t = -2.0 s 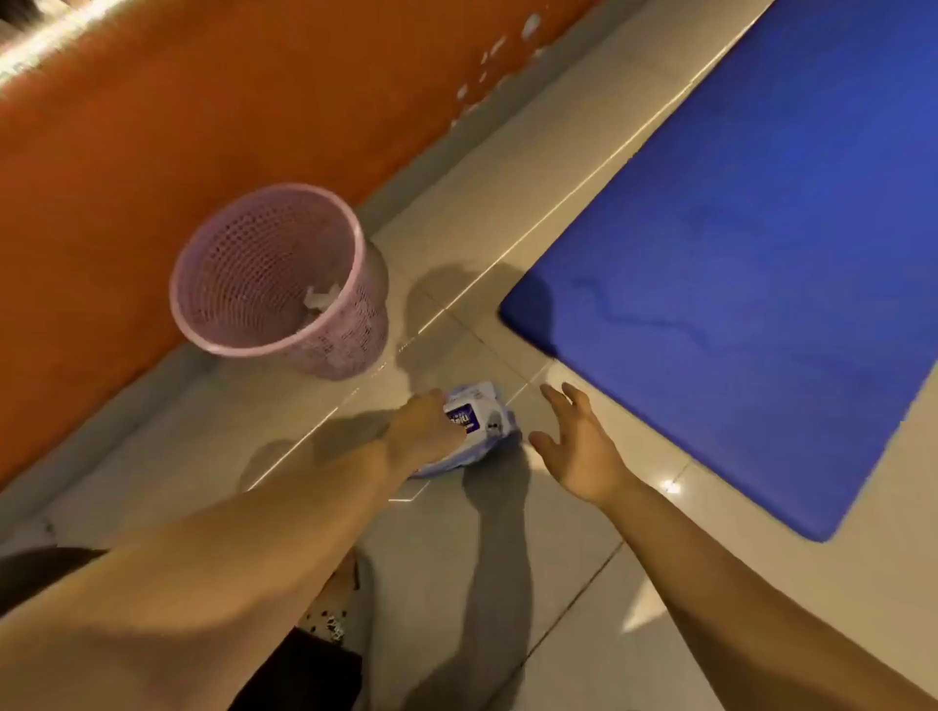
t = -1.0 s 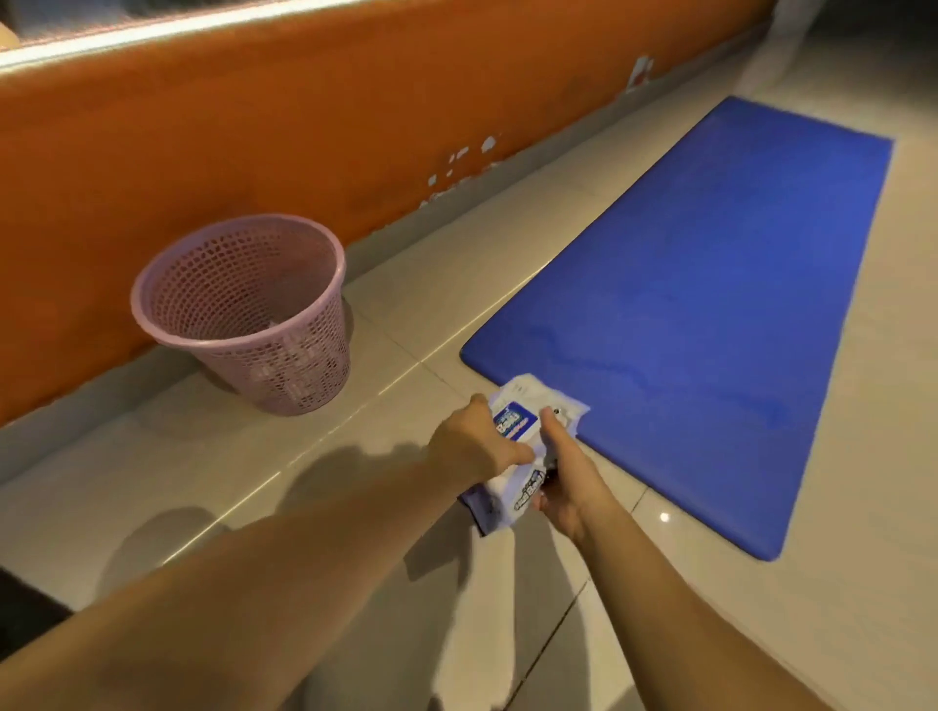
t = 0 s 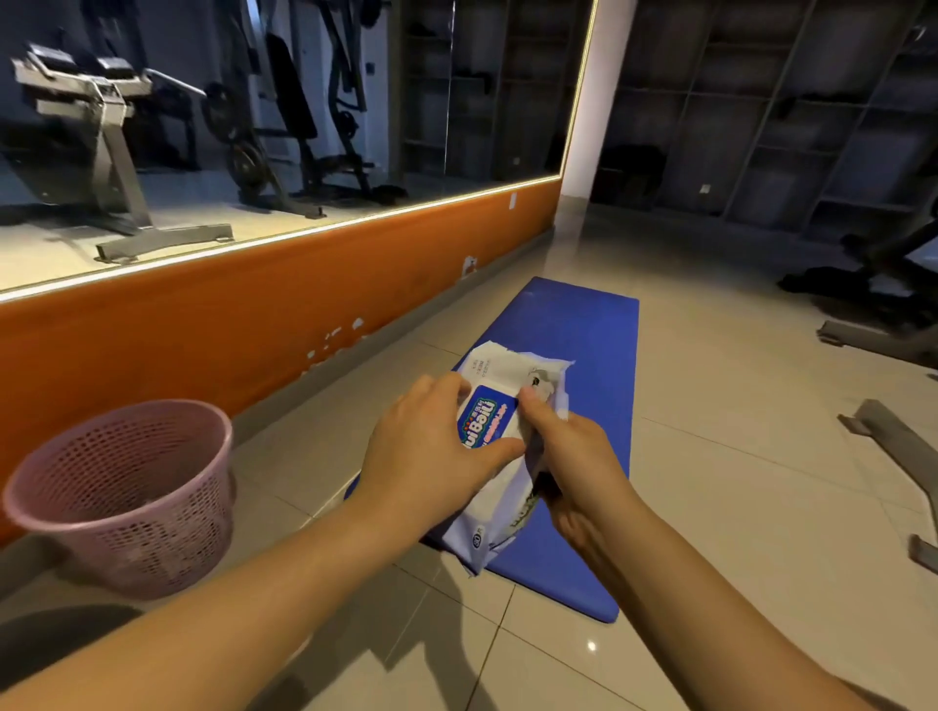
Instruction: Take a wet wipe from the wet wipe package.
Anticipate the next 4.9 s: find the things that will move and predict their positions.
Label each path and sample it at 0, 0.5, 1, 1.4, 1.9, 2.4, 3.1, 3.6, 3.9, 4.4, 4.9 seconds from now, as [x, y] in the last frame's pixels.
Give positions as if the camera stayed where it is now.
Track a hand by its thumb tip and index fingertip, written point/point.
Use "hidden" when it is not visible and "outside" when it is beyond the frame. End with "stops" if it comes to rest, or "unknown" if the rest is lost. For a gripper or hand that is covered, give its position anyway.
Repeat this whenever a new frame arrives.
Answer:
purple and white wet wipe package: [501, 447] [465, 455] [473, 452] [467, 454] [454, 475] [499, 432] [472, 437] [471, 433] [476, 430] stops
left hand: [529, 438]/[473, 380] [449, 403]/[440, 436] [459, 414]/[466, 391] [457, 425]/[458, 416] [451, 427]/[449, 430] [471, 444]/[471, 438] [457, 422]/[454, 429] [451, 427]/[449, 438] [465, 426]/[457, 431] stops
right hand: [519, 390]/[504, 405] [495, 397]/[480, 409] [490, 384]/[487, 407] [479, 381]/[485, 405] [473, 403]/[470, 417] [515, 381]/[535, 377] [484, 385]/[508, 371] [486, 382]/[508, 367] [492, 378]/[513, 364] stops

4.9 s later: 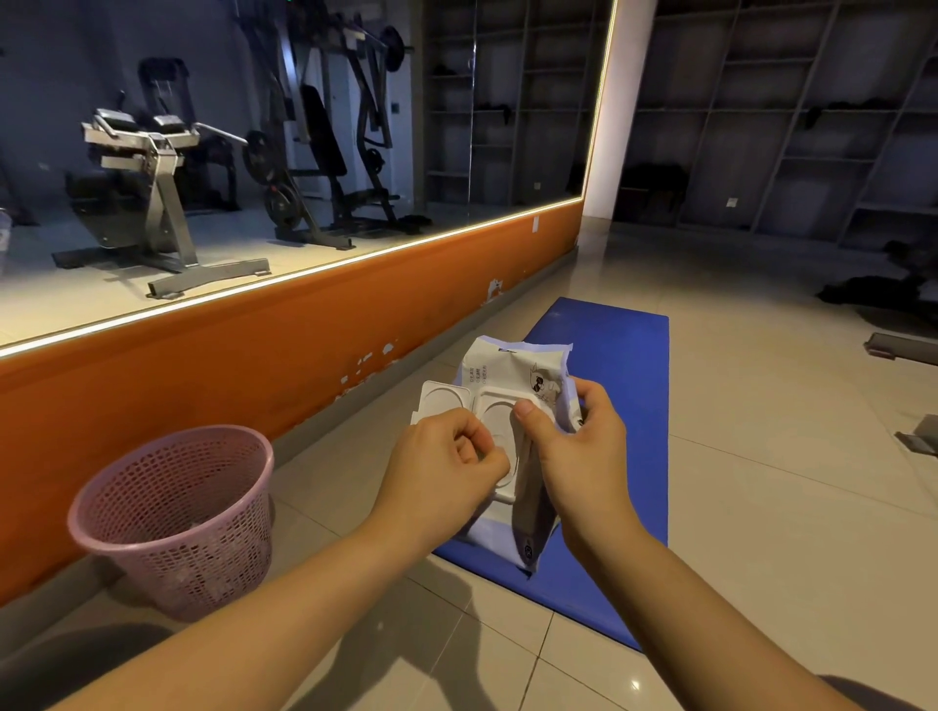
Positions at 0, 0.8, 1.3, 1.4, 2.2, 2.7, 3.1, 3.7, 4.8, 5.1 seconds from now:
purple and white wet wipe package: [514, 450] [512, 446] [525, 441] [523, 440] [511, 439] [518, 443] [523, 426] stops
left hand: [496, 450]/[490, 458] [495, 439]/[497, 448] [495, 440]/[489, 450] [506, 436]/[497, 445] [494, 442]/[502, 448] [498, 447]/[496, 458] [494, 429]/[497, 438] stops
right hand: [524, 399]/[546, 381] [521, 398]/[545, 378] [543, 388]/[562, 376] [540, 388]/[560, 373] [514, 397]/[541, 369] [530, 391]/[547, 371] [539, 380]/[560, 358] [512, 389]/[540, 359] [534, 379]/[558, 354] [530, 384]/[555, 356]

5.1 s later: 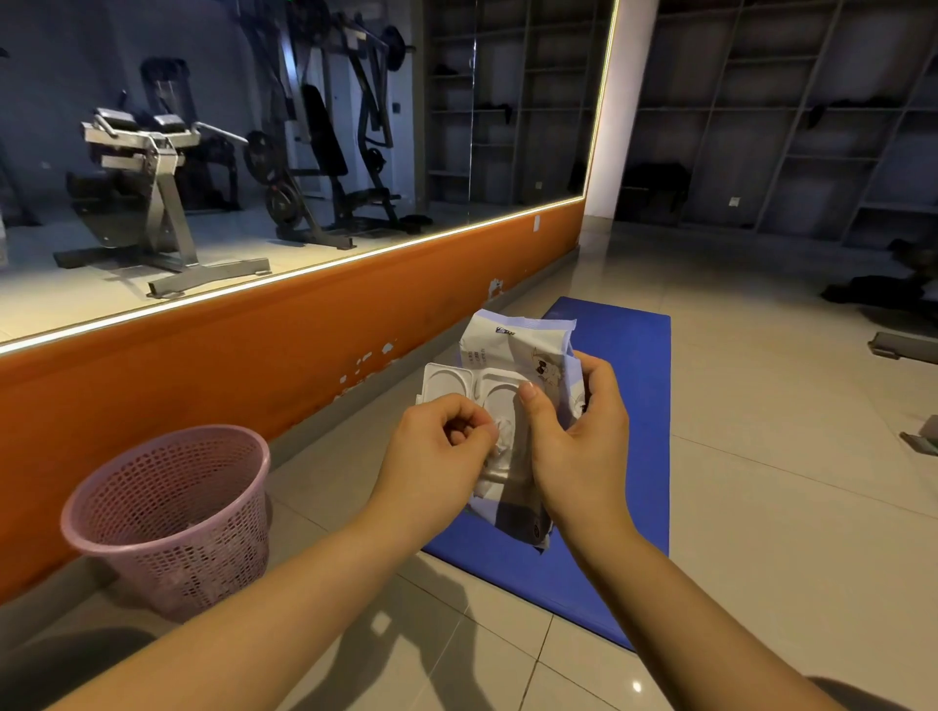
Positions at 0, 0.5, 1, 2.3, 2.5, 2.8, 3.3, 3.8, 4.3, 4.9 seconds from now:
purple and white wet wipe package: [513, 425] [519, 441] [506, 455] [497, 498] [497, 486] [503, 475] [496, 476] [480, 486] [508, 474] [488, 471]
white wet wipe: hidden [490, 422] [462, 413] [418, 408] [354, 398] [402, 541] [425, 547] [406, 553] [377, 516] [384, 539]
left hand: [487, 427]/[494, 436] [463, 405]/[476, 413] [417, 368]/[430, 375] [364, 336]/[376, 330] [319, 345]/[340, 337] [451, 435]/[441, 450] [492, 448]/[448, 437] [479, 431]/[442, 432] [432, 423]/[432, 445] [475, 436]/[459, 461]
right hand: [527, 383]/[553, 355] [536, 391]/[554, 373] [526, 400]/[541, 389] [513, 439]/[528, 425] [517, 428]/[534, 416] [518, 418]/[537, 406] [505, 412]/[526, 397] [474, 450]/[513, 397] [518, 440]/[547, 409] [528, 397]/[514, 410]

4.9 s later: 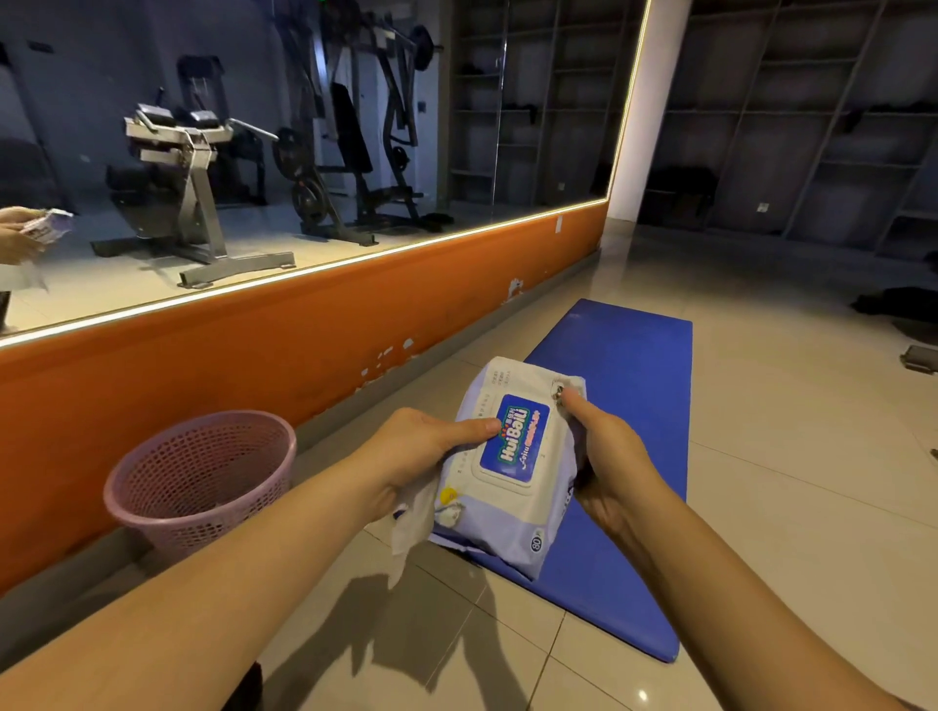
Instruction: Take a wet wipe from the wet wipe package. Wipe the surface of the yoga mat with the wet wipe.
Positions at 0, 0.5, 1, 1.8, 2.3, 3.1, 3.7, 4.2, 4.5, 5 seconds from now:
purple and white wet wipe package: [510, 463] [495, 473] [421, 538] [337, 647] stops
white wet wipe: [412, 520] [400, 541] [316, 548] [385, 509] [534, 475] [537, 472] [532, 579] [575, 600] [524, 561] [574, 589]
left hand: [501, 426]/[484, 451] [492, 463]/[469, 461] [362, 477]/[356, 471] [378, 449]/[390, 460] [509, 452]/[501, 454] [528, 464]/[535, 455] [515, 575]/[519, 572] [573, 608]/[575, 605] [517, 563]/[518, 558] [561, 591]/[570, 586]
right hand: [554, 391]/[539, 404] [506, 425]/[518, 405] [443, 486]/[443, 487] [419, 526]/[398, 514] [566, 444]/[556, 451] [550, 442]/[541, 459] [592, 548]/[567, 532] [615, 583]/[571, 550] [619, 578]/[574, 550] [623, 577]/[573, 550]

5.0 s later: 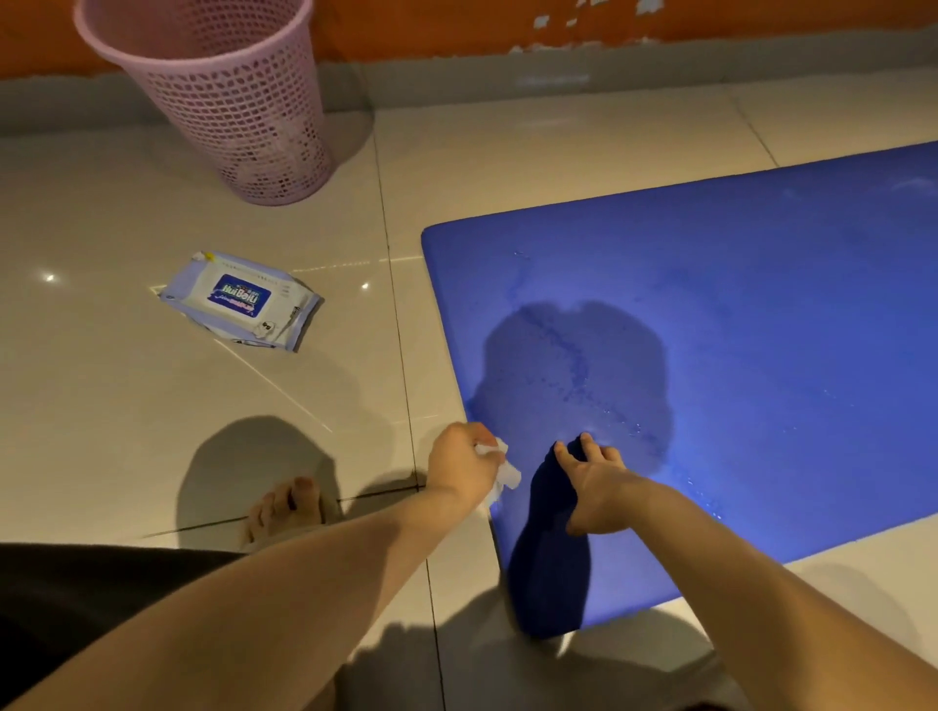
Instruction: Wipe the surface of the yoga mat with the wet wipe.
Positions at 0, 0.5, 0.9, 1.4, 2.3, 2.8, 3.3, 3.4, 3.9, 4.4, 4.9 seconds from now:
white wet wipe: [498, 469] [476, 398] [499, 455] [506, 506] [514, 543] [524, 606] [514, 586] [528, 611] [528, 608] [562, 610] [618, 630]
left hand: [485, 456]/[495, 462] [464, 395]/[467, 389] [486, 440]/[488, 433] [499, 513]/[500, 510] [503, 547]/[506, 541] [517, 602]/[518, 598] [511, 577]/[508, 590] [514, 591]/[513, 604] [536, 617]/[520, 604] [545, 614]/[552, 618] [603, 621]/[608, 633]
right hand: [574, 519]/[558, 436] [576, 521]/[558, 435] [577, 532]/[556, 435] [592, 523]/[557, 435] [583, 532]/[560, 436] [581, 534]/[558, 439] [632, 560]/[604, 473] [641, 572]/[605, 479] [636, 588]/[610, 488] [636, 552]/[625, 489] [671, 555]/[675, 496]

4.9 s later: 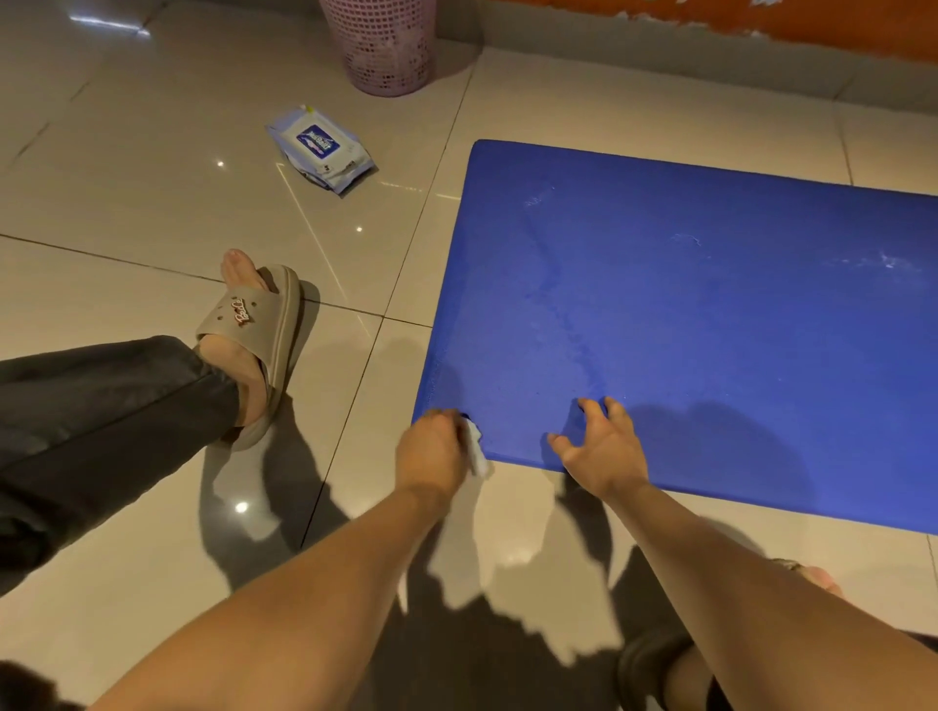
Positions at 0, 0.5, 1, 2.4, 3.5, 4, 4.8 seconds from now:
white wet wipe: [473, 446] [532, 451] [454, 423] [469, 383] [475, 356] [465, 332] [466, 307]
left hand: [465, 433]/[465, 446] [534, 450]/[530, 447] [423, 409]/[425, 403] [458, 399]/[467, 383] [474, 366]/[483, 370] [467, 369]/[476, 356] [469, 323]/[474, 319]
right hand: [553, 432]/[584, 399] [570, 438]/[581, 403] [570, 441]/[582, 409] [580, 436]/[606, 359] [607, 409]/[633, 323] stops

